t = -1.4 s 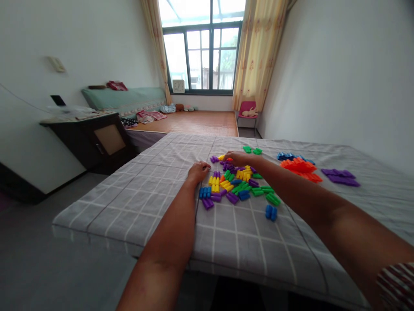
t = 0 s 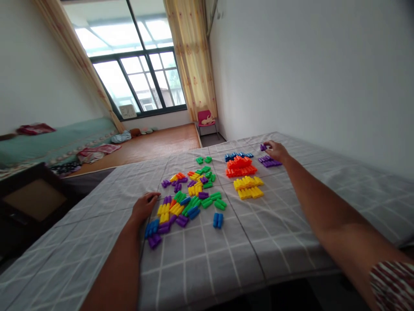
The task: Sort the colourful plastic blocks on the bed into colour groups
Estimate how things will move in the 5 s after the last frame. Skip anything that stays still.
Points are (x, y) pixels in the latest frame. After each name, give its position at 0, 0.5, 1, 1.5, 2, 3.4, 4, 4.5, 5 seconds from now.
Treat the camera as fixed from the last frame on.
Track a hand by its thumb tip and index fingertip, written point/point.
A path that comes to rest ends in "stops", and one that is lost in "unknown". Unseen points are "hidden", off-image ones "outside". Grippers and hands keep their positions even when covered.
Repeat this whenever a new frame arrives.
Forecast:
purple plastic block: (264, 147) (265, 157) (264, 156) hidden hidden hidden hidden hidden hidden
purple plastic block: (166, 184) (166, 184) (166, 184) (166, 184) (166, 184) (270, 154) (270, 155) hidden hidden
right hand: (265, 150)/(262, 145) (266, 159)/(261, 154) (269, 158)/(261, 152) (234, 154)/(227, 149) (171, 185)/(162, 182) (272, 156)/(267, 151) (271, 157)/(265, 152) (266, 147)/(261, 141) (190, 184)/(182, 185)

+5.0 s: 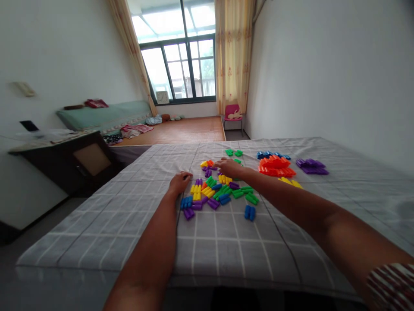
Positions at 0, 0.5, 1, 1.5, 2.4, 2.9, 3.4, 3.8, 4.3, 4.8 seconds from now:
purple plastic block: (208, 173) (214, 164) (322, 148) (318, 160) (306, 156) (306, 147) (303, 144) (334, 167) (334, 169) (325, 171)
right hand: (221, 171)/(213, 171) (216, 170)/(212, 164) (319, 150)/(325, 150) (315, 158)/(319, 160) (330, 158)/(328, 157) (302, 150)/(303, 150) (302, 149)/(303, 144) (333, 171)/(327, 160) (332, 173)/(327, 163) (341, 170)/(337, 165)

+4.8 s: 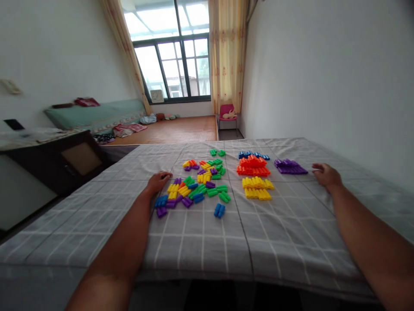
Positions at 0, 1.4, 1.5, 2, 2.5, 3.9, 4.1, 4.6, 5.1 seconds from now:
purple plastic block: hidden (195, 169) (208, 160) (217, 167) (221, 169) (318, 165) (315, 169) (311, 168) (303, 167)
right hand: (315, 171)/(312, 166) (199, 173)/(199, 170) (208, 165)/(209, 162) (214, 165)/(214, 164) (222, 174)/(219, 166) (312, 169)/(315, 161) (314, 173)/(315, 162) (314, 171)/(311, 166) (306, 170)/(301, 166)

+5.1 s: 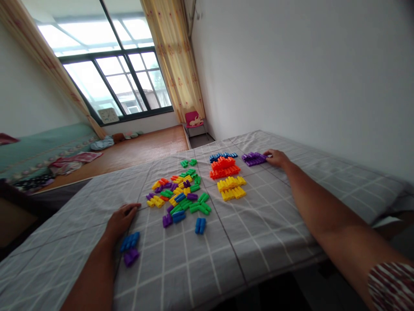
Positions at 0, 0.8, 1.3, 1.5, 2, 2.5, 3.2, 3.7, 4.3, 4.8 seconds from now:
purple plastic block: (186, 184) (186, 184) (186, 184) (186, 184) (187, 185) (246, 147) (261, 154) (259, 157) hidden hidden
right hand: (268, 159)/(264, 156) (276, 157)/(274, 155) (273, 150)/(269, 148) (233, 151)/(229, 147) (188, 185)/(185, 184) (246, 145)/(249, 141) (260, 155)/(260, 154) (259, 158)/(261, 157) (246, 153)/(247, 153) (192, 202)/(188, 199)

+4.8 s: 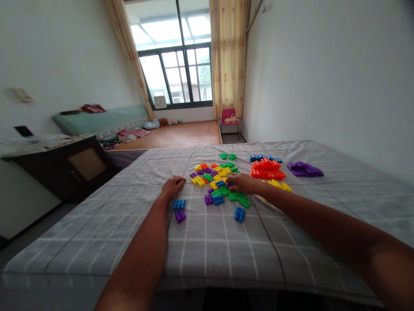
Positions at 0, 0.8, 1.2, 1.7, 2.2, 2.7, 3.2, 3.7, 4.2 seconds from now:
purple plastic block: (230, 183) (293, 155) (319, 163) (305, 167) (303, 165) hidden hidden hidden hidden
purple plastic block: hidden hidden hidden (208, 170) (208, 170) (208, 170) (207, 169) (256, 152) (296, 168)
right hand: (231, 189)/(226, 185) (291, 156)/(296, 156) (314, 164)/(319, 164) (297, 170)/(303, 168) (299, 164)/(299, 162) (226, 175)/(224, 176) (209, 173)/(209, 170) (257, 156)/(258, 154) (292, 171)/(296, 170)

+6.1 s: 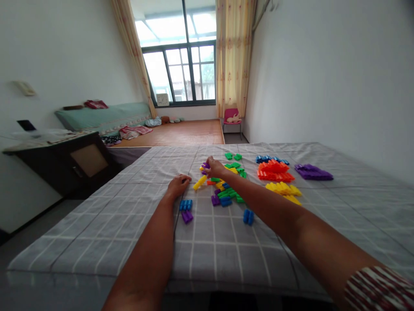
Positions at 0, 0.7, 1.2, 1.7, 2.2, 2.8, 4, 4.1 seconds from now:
purple plastic block: (206, 165) (322, 156) (322, 169) hidden hidden hidden hidden hidden
green plastic block: hidden hidden hidden (241, 169) (241, 169) (241, 167) (239, 157) (238, 157)
right hand: (204, 170)/(206, 164) (320, 155)/(326, 156) (322, 166)/(327, 169) unknown

